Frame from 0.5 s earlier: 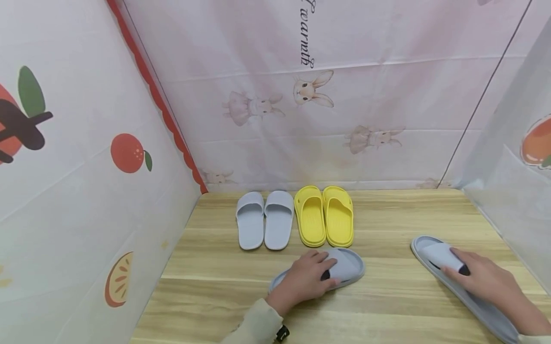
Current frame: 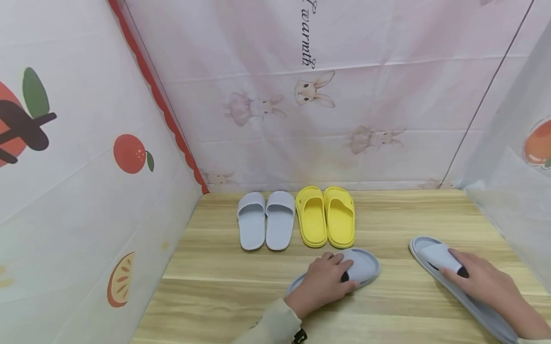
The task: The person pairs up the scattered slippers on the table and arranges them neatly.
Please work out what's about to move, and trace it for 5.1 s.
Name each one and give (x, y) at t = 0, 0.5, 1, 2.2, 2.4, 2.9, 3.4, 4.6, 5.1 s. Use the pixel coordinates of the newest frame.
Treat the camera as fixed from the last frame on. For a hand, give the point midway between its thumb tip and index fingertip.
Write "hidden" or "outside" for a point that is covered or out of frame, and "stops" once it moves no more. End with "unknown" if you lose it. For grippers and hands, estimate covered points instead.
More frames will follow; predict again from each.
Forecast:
large blue-gray slipper: (337, 275) (342, 283) (347, 288) (372, 288) (376, 287) (384, 280) (385, 278) (383, 262) (381, 250)
large blue-gray slipper: (463, 289) (466, 289) (462, 290) (441, 291) (436, 288) (425, 283) (422, 282) (417, 265) (413, 251)
left hand: (352, 272) (348, 272) (356, 274) (381, 266) (384, 263) (387, 255) (390, 256) (393, 255) (391, 242)
right hand: (441, 257) (452, 263) (448, 265) (431, 262) (427, 261) (416, 257) (414, 257) (402, 251) (399, 238)

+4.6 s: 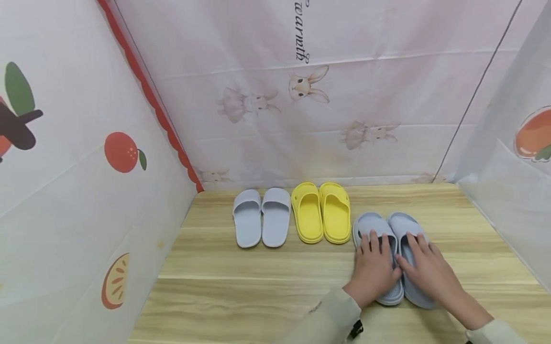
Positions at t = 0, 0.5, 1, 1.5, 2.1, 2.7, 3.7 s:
large blue-gray slipper: (379, 257) (377, 245) (375, 235) (373, 228) (372, 222) (374, 218) hidden
large blue-gray slipper: (412, 259) (408, 245) (406, 236) (403, 229) (402, 221) (402, 217) hidden
left hand: (389, 249) (386, 236) (382, 227) (379, 220) (379, 212) (380, 209) unknown
right hand: (397, 245) (394, 233) (390, 222) (388, 215) (387, 207) (389, 203) unknown

